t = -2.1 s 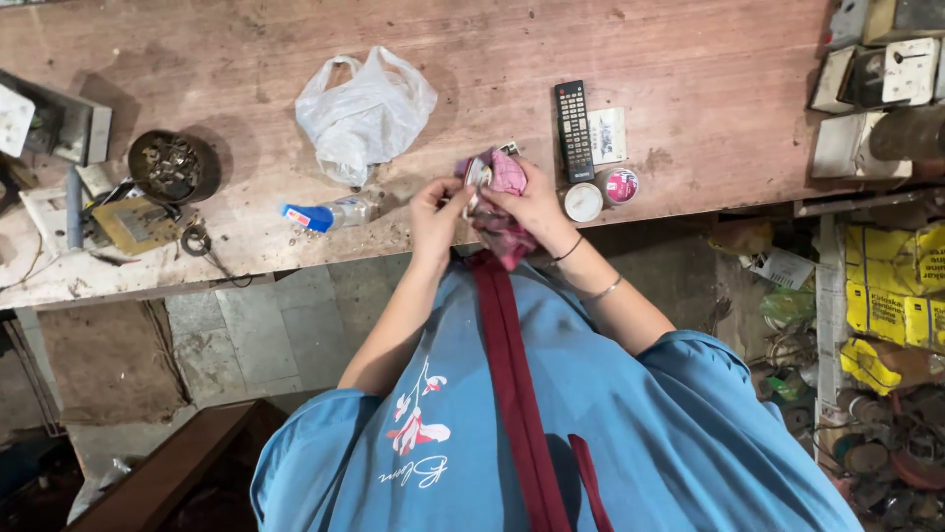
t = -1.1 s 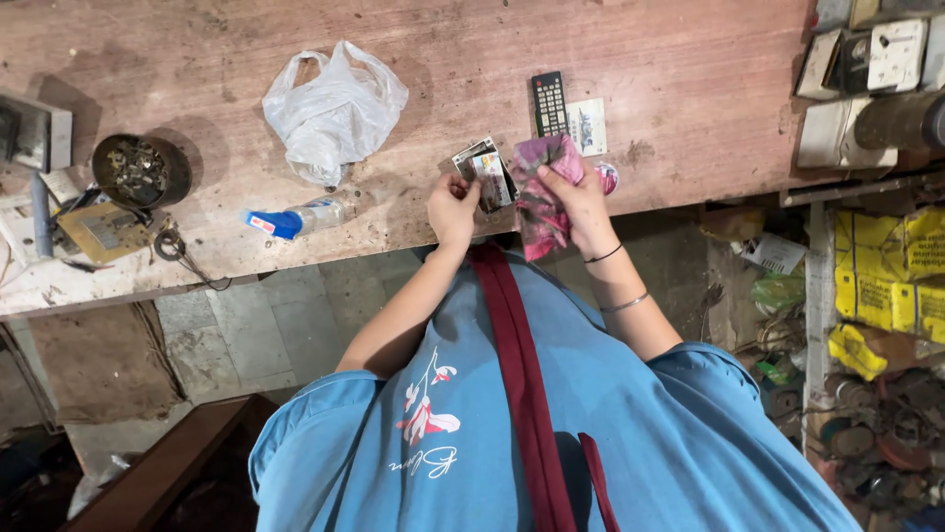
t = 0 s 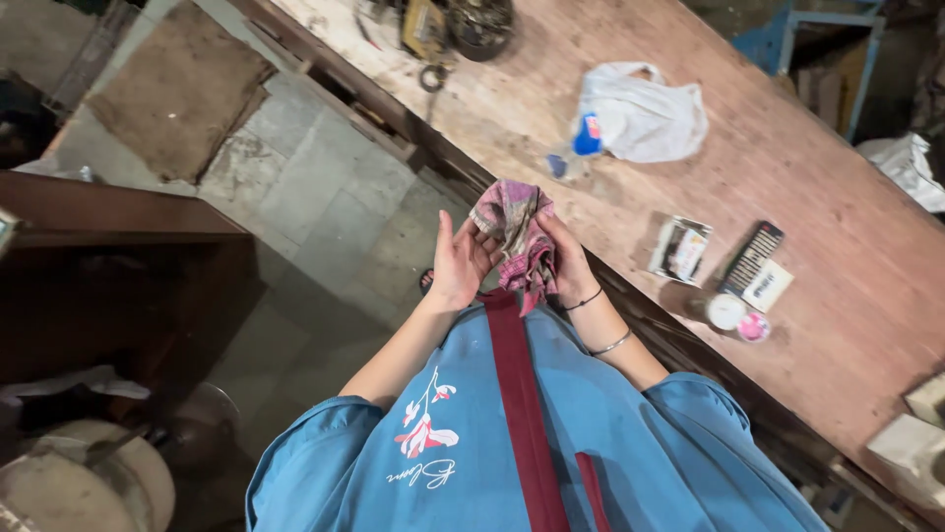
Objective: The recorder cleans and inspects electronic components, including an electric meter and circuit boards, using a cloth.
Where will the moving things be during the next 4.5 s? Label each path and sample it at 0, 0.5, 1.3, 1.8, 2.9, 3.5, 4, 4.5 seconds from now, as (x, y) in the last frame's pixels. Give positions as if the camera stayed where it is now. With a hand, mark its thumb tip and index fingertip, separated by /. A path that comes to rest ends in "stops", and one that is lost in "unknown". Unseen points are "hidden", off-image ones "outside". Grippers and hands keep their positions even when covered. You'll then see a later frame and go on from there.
pink cleaning cloth: (517, 236) (473, 184) (559, 175) (381, 94) outside outside outside outside
clear spray bottle with blue nozzle: (576, 149) (576, 149) (556, 137) (372, 69) outside outside outside outside
left hand: (441, 209)/(497, 200) (474, 189)/(480, 169) (540, 150)/(549, 130) (357, 85)/(359, 60) outside outside outside outside
right hand: (542, 217)/(526, 206) (499, 166)/(490, 156) (552, 145)/(577, 135) (362, 87)/(382, 45) outside outside outside outside

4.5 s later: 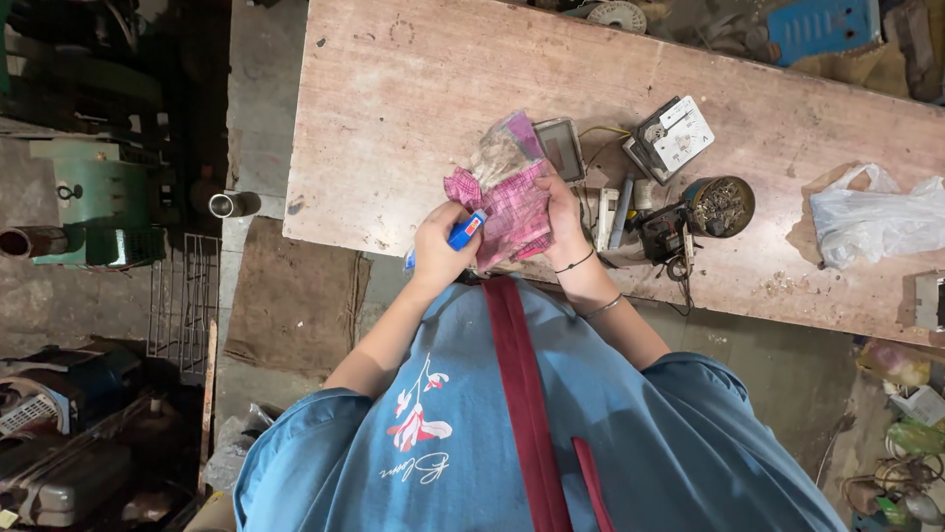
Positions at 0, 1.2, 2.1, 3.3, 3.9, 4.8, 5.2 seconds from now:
pink cleaning cloth: (505, 195) (567, 191) (584, 187) (538, 145) (529, 192) (539, 224) (549, 218)
clear spray bottle with blue nozzle: (456, 238) (427, 176) stops
small grey labelled component: hidden (505, 220) (502, 206) (527, 209) (516, 200) (499, 185) (511, 190)
left hand: (480, 232)/(466, 226) (495, 223)/(495, 187) (521, 230)/(505, 192) (506, 192)/(524, 170) (483, 176)/(510, 156) (480, 156)/(486, 136) (497, 168)/(504, 151)
right hand: (538, 178)/(522, 151) (595, 186)/(598, 175) (601, 194)/(607, 174) (552, 188)/(551, 153) (516, 232)/(517, 212) (533, 250)/(538, 232) (549, 234)/(552, 214)

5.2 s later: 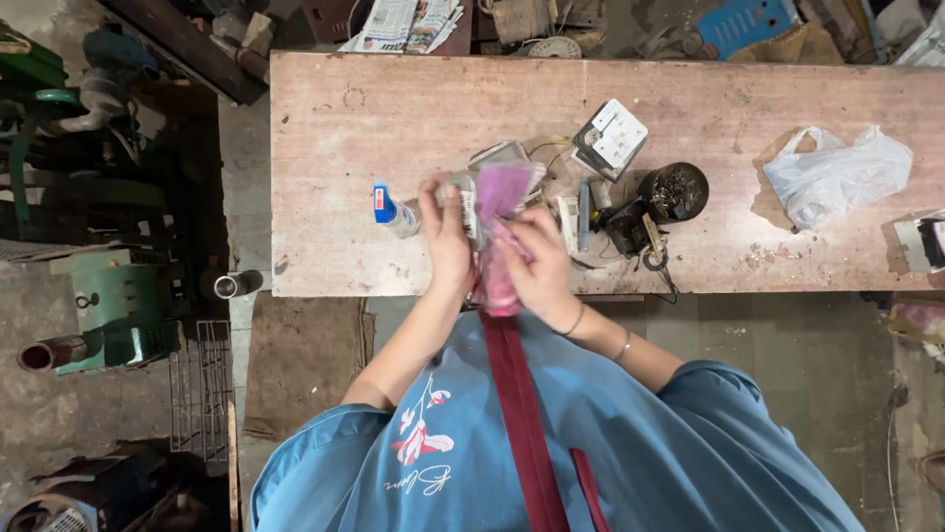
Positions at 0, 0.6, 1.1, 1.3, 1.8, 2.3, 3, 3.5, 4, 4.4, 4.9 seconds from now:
pink cleaning cloth: (501, 222) (527, 240) (528, 251) (522, 242) (501, 221) (491, 223) (523, 214) (546, 200) (517, 242) (523, 217) (535, 249)
small grey labelled component: (464, 204) (511, 235) (503, 246) (502, 233) (473, 208) (458, 208) (491, 205) (517, 203) (507, 235) (504, 239) (475, 239)
left hand: (448, 187)/(453, 172) (507, 231)/(502, 215) (514, 258)/(489, 228) (516, 259)/(493, 211) (451, 183)/(470, 185) (435, 191)/(456, 187) (480, 200)/(492, 200) (470, 201)/(467, 196) (486, 200)/(480, 215) (485, 196)/(479, 201) (451, 219)/(448, 221)
right hand: (504, 236)/(503, 217) (528, 193)/(522, 183) (520, 199)/(507, 197) (528, 217)/(514, 187) (512, 242)/(522, 206) (494, 261)/(494, 230) (541, 185)/(524, 171) (537, 196)/(557, 165) (544, 222)/(530, 189) (547, 191)/(528, 180) (567, 208)/(518, 217)

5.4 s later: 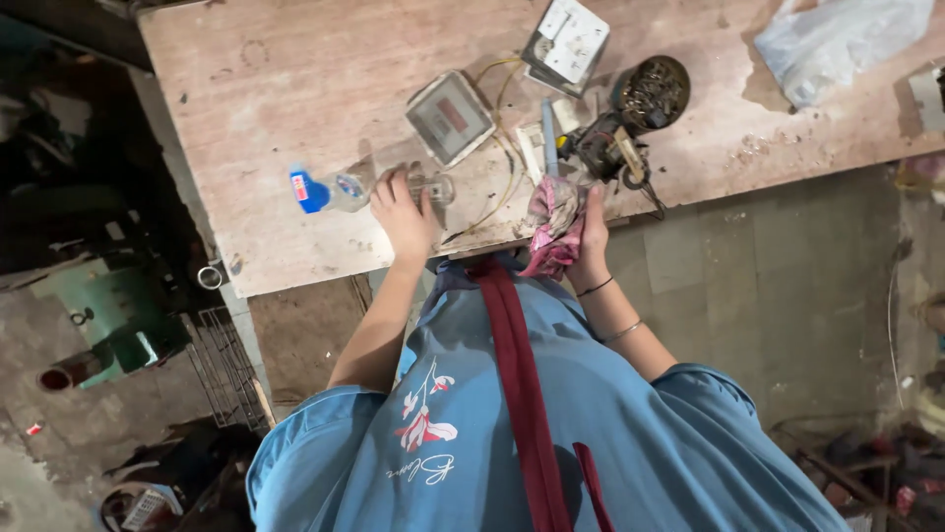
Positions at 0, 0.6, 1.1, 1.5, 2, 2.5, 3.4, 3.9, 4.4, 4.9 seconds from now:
pink cleaning cloth: (554, 225) (602, 204) (575, 153) (580, 178) (590, 173) (630, 128) (559, 193) (551, 181) (624, 175) (604, 179)
grey-blue rod: (549, 139) (562, 121) (593, 196) (588, 239) (618, 196) (667, 180) (556, 174) (516, 182) (505, 178) (497, 226)
left hand: (430, 190)/(407, 171) (557, 166)/(531, 149) (564, 230)/(548, 221) (562, 257)/(546, 255) (568, 212)/(561, 214) (591, 204)/(588, 228) (531, 187)/(535, 184) (485, 191)/(486, 183) (473, 203)/(459, 205) (549, 186)/(522, 184)
right hand: (598, 186)/(549, 182) (665, 182)/(624, 169) (585, 152)/(593, 128) (586, 184)/(599, 157) (585, 187)/(604, 153) (638, 131)/(642, 102) (560, 191)/(563, 161) (559, 176)/(551, 164) (653, 152)/(636, 138) (629, 152)/(610, 142)

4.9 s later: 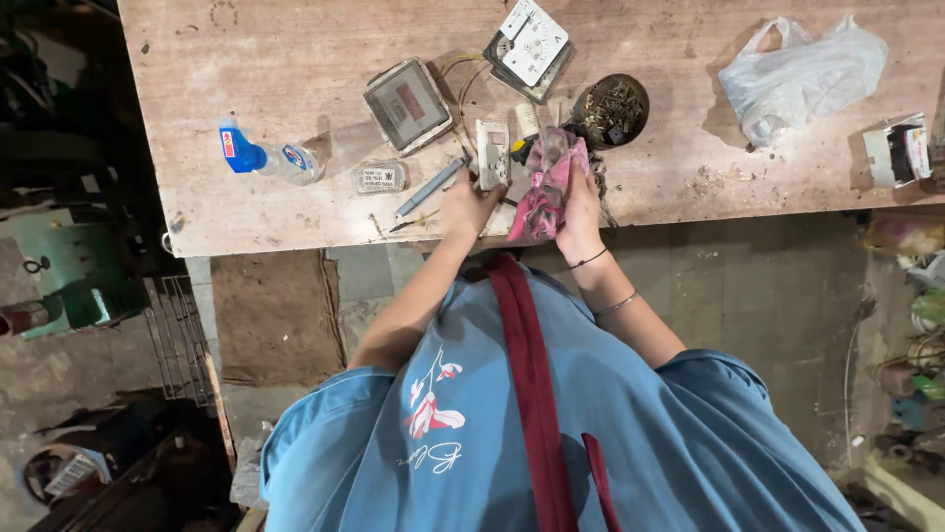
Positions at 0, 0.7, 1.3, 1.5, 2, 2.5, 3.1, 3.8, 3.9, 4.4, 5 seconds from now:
pink cleaning cloth: (549, 185) (485, 131) (518, 102) (483, 139) (535, 153) (479, 168) (515, 122) (497, 194) (504, 184) (450, 218) (458, 188)
white socket plate: (493, 154) (464, 180) (490, 164) (461, 181) (469, 176) (459, 198) (464, 176) (444, 188) (408, 200) (373, 211) (368, 210)
left hand: (500, 186)/(475, 181) (463, 175)/(466, 151) (465, 181)/(471, 148) (458, 177)/(464, 150) (472, 190)/(448, 144) (488, 199)/(474, 166) (453, 182)/(443, 154) (442, 216)/(428, 193) (417, 223)/(405, 204) (387, 231)/(376, 221) (369, 219)/(334, 221)
right hand: (575, 161)/(560, 149) (478, 173)/(477, 130) (513, 134)/(518, 85) (481, 197)/(476, 152) (535, 146)/(544, 117) (473, 197)/(485, 178) (507, 149)/(518, 124) (472, 210)/(487, 177) (489, 182)/(499, 159) (437, 215)/(442, 204) (442, 187)/(447, 178)

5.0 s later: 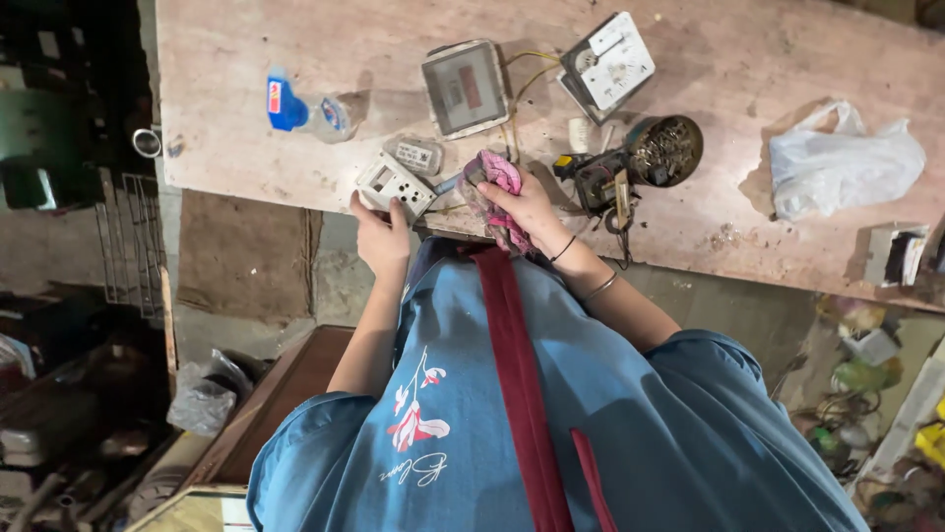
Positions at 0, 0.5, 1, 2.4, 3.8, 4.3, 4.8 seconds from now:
pink cleaning cloth: (498, 192) (616, 205) (666, 234) (601, 209) (595, 199) (652, 236) (681, 264)
white cylindrical capacitor: (579, 134) (560, 135) (542, 135) (560, 236) (460, 174) (475, 161) (480, 172)
left hand: (396, 199)/(356, 190) (565, 141)/(550, 136) (549, 145)/(533, 118) (555, 209)/(568, 177) (457, 186)/(440, 164) (479, 171)/(458, 142) (614, 203)/(629, 195)
right hand: (483, 187)/(488, 177) (624, 191)/(627, 173) (688, 226)/(685, 213) (647, 216)/(636, 176) (601, 182)/(601, 173) (680, 223)/(672, 210) (716, 255)/(704, 244)

